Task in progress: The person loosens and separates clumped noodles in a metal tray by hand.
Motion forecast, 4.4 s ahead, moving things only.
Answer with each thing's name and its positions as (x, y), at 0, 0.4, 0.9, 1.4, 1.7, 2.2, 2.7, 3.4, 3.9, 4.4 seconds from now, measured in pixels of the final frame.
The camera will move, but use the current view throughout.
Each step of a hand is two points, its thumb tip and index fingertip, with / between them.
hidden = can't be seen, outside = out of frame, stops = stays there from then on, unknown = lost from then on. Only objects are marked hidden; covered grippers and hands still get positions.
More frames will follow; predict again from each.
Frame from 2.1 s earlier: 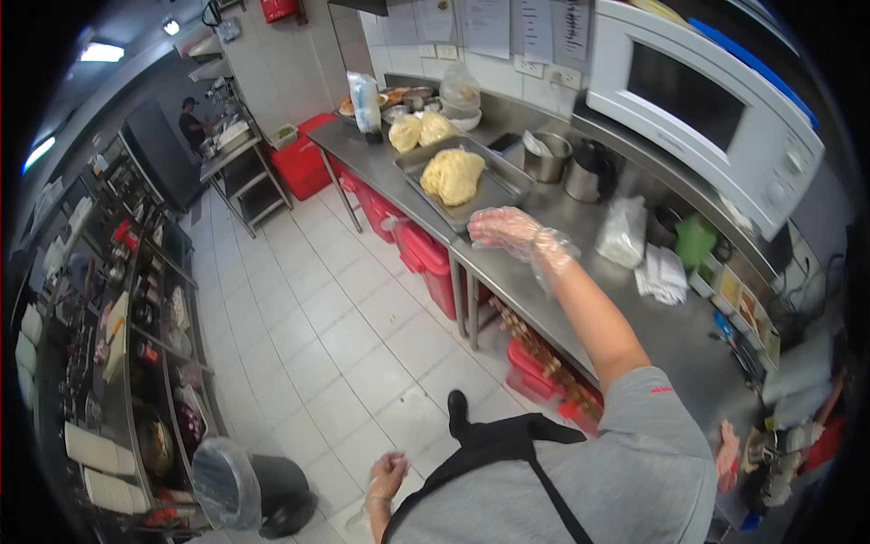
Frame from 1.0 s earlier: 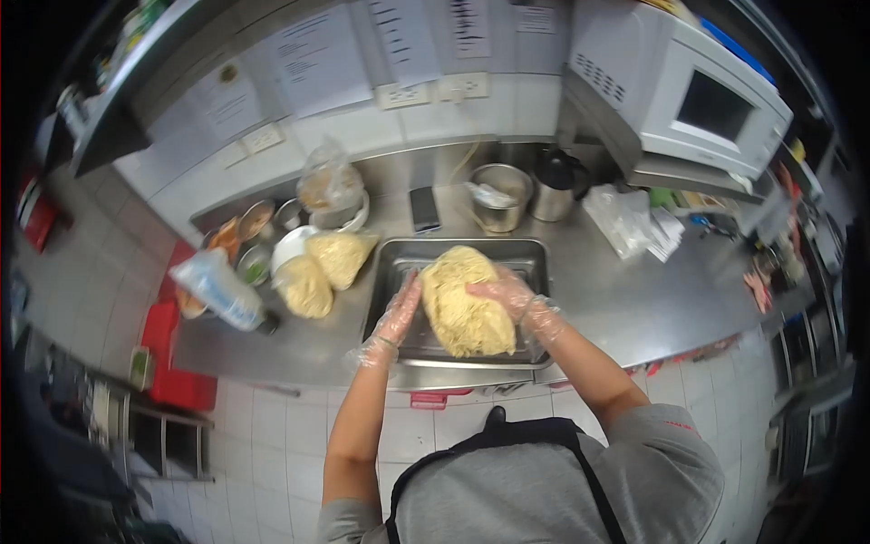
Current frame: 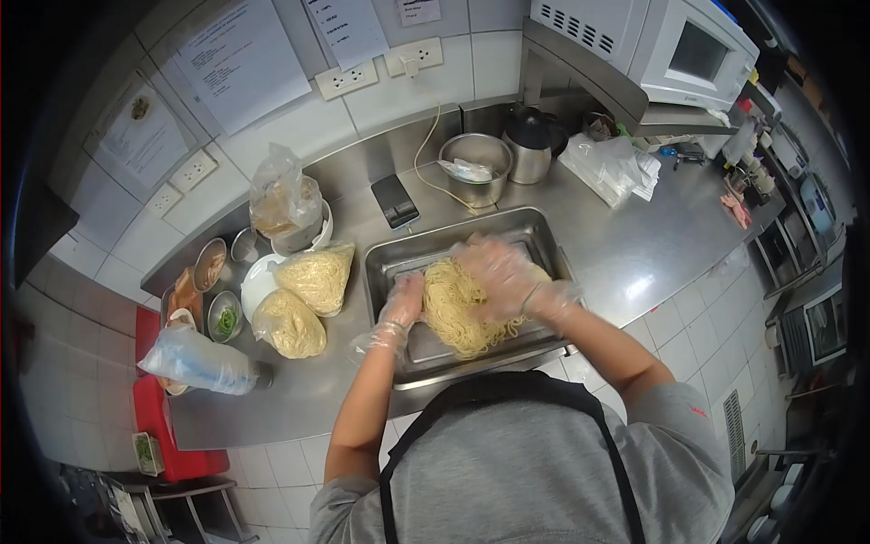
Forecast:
bunch of yellow noodles: (462, 309) (473, 289) (466, 296) (455, 302) (463, 275) (458, 297) (451, 263) (457, 284) (456, 292) (462, 287)
left hand: (415, 274)/(412, 276) (424, 281)/(421, 264) (417, 289)/(416, 267) (442, 304)/(429, 262) (413, 314)/(408, 284) (437, 306)/(441, 273) (481, 283)/(447, 242) (420, 299)/(424, 274) (425, 325)/(414, 288) (478, 351)/(487, 295)
right hand: (475, 307)/(458, 251) (430, 291)/(442, 262) (496, 251)/(499, 230) (438, 264)/(442, 245) (480, 199)/(475, 175) (496, 298)/(495, 269) (468, 252)/(457, 244) (491, 259)/(496, 234) (471, 287)/(467, 282) (524, 226)/(521, 229)

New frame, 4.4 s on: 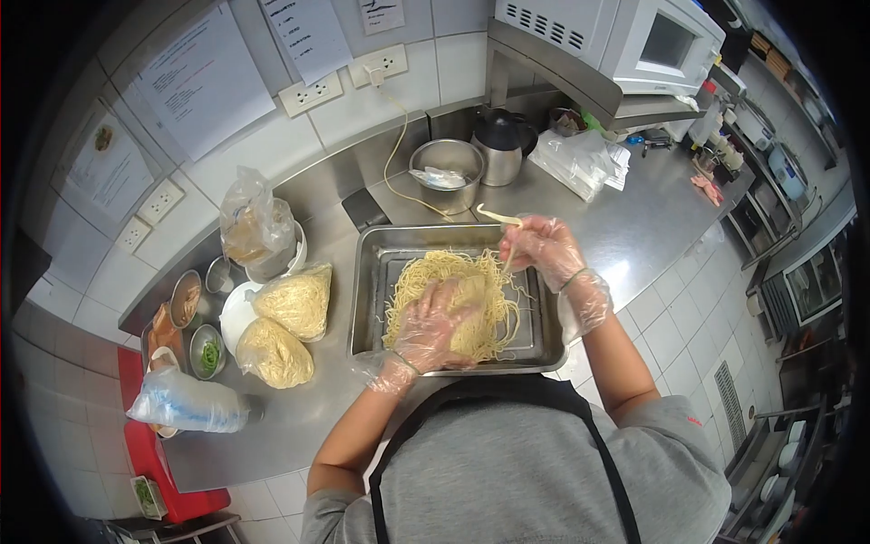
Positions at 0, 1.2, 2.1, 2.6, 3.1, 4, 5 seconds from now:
bunch of yellow noodles: (451, 299) (436, 293) (430, 281) (441, 295) (447, 316) (451, 309) (442, 310)
left hand: (472, 361)/(475, 304) (390, 291)/(388, 257) (361, 272)/(364, 251) (391, 330)/(380, 270) (428, 303)/(419, 265) (416, 307)/(405, 275) (431, 298)/(414, 275)
right hand: (508, 231)/(505, 234) (454, 281)/(437, 245) (462, 243)/(468, 232) (486, 270)/(448, 242) (436, 288)/(430, 262) (438, 266)/(436, 258) (442, 283)/(431, 272)

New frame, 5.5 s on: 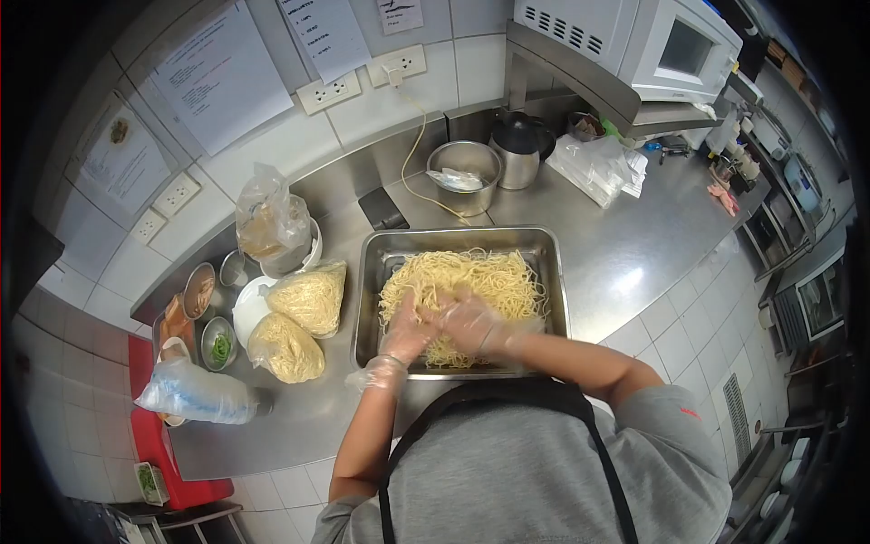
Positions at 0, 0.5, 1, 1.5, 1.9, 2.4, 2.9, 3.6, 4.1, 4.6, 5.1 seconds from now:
bunch of yellow noodles: (461, 296) (454, 309) (455, 306) (453, 308) (455, 304) (457, 307) (458, 308) (452, 297) (461, 315) (451, 306) (462, 314)
left hand: (436, 325)/(415, 292) (431, 276)/(431, 263) (431, 289)/(425, 254) (404, 274)/(406, 282) (427, 286)/(428, 269) (420, 277)/(417, 276) (407, 317)/(382, 271) (392, 283)/(386, 272) (423, 323)/(407, 261) (419, 282)/(415, 259) (419, 333)/(401, 282)
right hand: (445, 332)/(426, 303) (440, 278)/(437, 262) (461, 283)/(435, 243) (457, 265)/(454, 258) (455, 264)/(446, 248) (452, 285)/(438, 260) (491, 269)/(480, 246) (483, 244)/(490, 228) (482, 302)/(467, 269) (467, 264)/(458, 237) (501, 291)/(482, 258)

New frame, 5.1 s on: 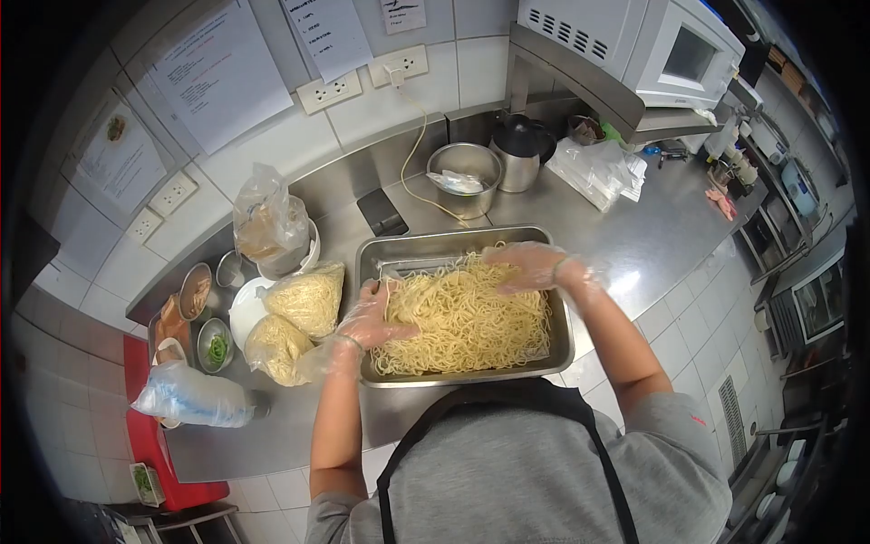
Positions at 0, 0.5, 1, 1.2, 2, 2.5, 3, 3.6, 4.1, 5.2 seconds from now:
left hand: (419, 337)/(400, 285) (403, 287)/(403, 260) (420, 330)/(422, 289) (425, 318)/(425, 292) (455, 314)/(459, 311) (399, 288)/(407, 287) (434, 297)/(432, 284) (415, 289)/(416, 285) (389, 296)/(372, 268) (420, 334)/(403, 278)
right hand: (502, 296)/(482, 262) (474, 260)/(467, 245) (447, 327)/(440, 292) (443, 311)/(432, 295) (464, 297)/(450, 265) (502, 265)/(502, 253) (470, 284)/(468, 267) (496, 262)/(499, 249) (512, 271)/(504, 233) (505, 291)/(480, 265)

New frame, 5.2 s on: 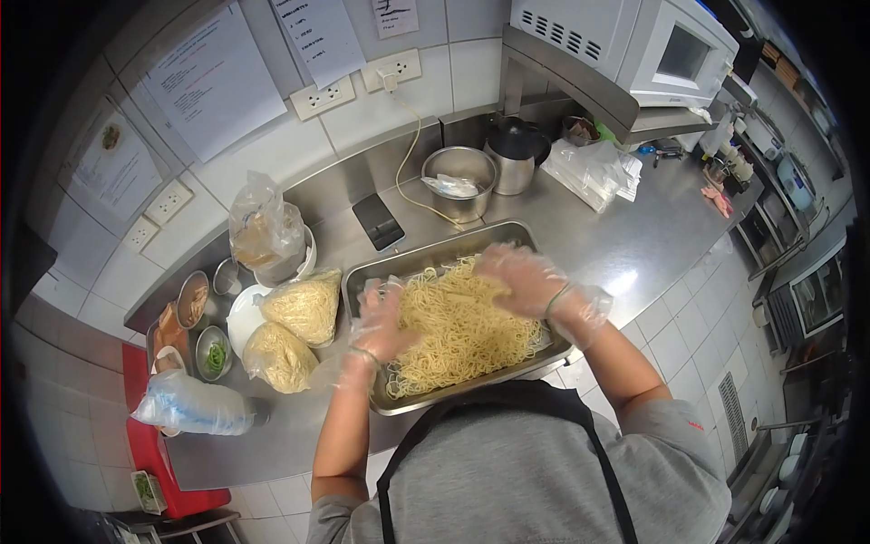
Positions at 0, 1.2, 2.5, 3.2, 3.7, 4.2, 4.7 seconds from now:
bunch of yellow noodles: (459, 322) (451, 286) (454, 277) (445, 251) (451, 300) (450, 276) (448, 285)
left hand: (417, 339)/(399, 284) (414, 228)/(392, 178) (396, 248)/(393, 204) (364, 185)/(366, 155) (435, 354)/(444, 310) (390, 218)/(376, 192) (389, 223)/(371, 189)
right hand: (501, 296)/(476, 270) (472, 216)/(477, 202) (490, 226)/(464, 196) (492, 181)/(475, 144) (481, 324)/(453, 309) (480, 196)/(483, 184) (472, 246)/(458, 218)

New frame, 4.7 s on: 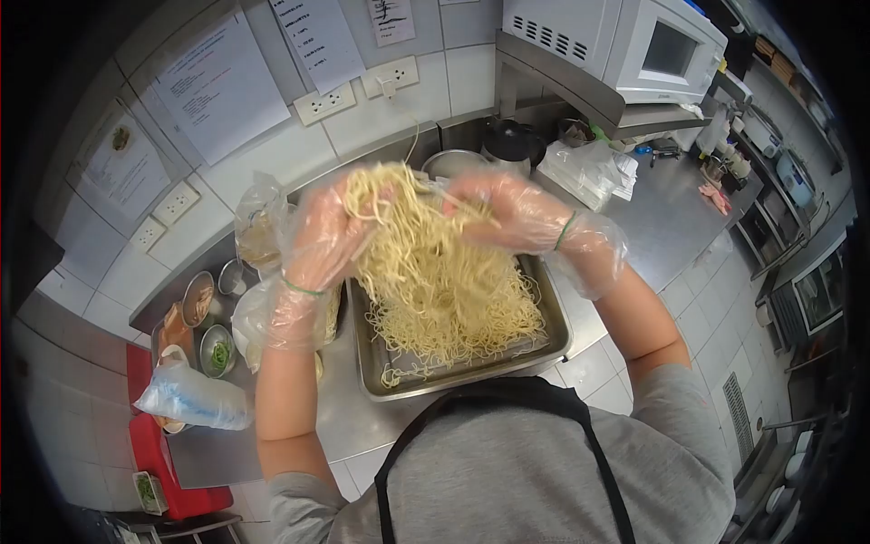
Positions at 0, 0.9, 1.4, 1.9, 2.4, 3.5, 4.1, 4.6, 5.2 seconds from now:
bunch of yellow noodles: (440, 272) (453, 287) (454, 301) (435, 268) (429, 239) (442, 267) (456, 314) (469, 305) (443, 294)
left hand: (384, 214)/(368, 185) (393, 295)/(395, 256) (395, 333)/(402, 300) (363, 207)/(366, 182) (287, 103)/(326, 59) (386, 257)/(376, 202) (411, 316)/(415, 266) (462, 306)/(449, 294) (424, 217)/(406, 203)
right hand: (462, 235)/(449, 210) (457, 224)/(457, 210) (438, 339)/(419, 331) (443, 168)/(422, 152) (439, 143)/(440, 134) (456, 205)/(451, 172) (496, 299)/(491, 264) (490, 222)/(494, 205) (501, 284)/(491, 255)

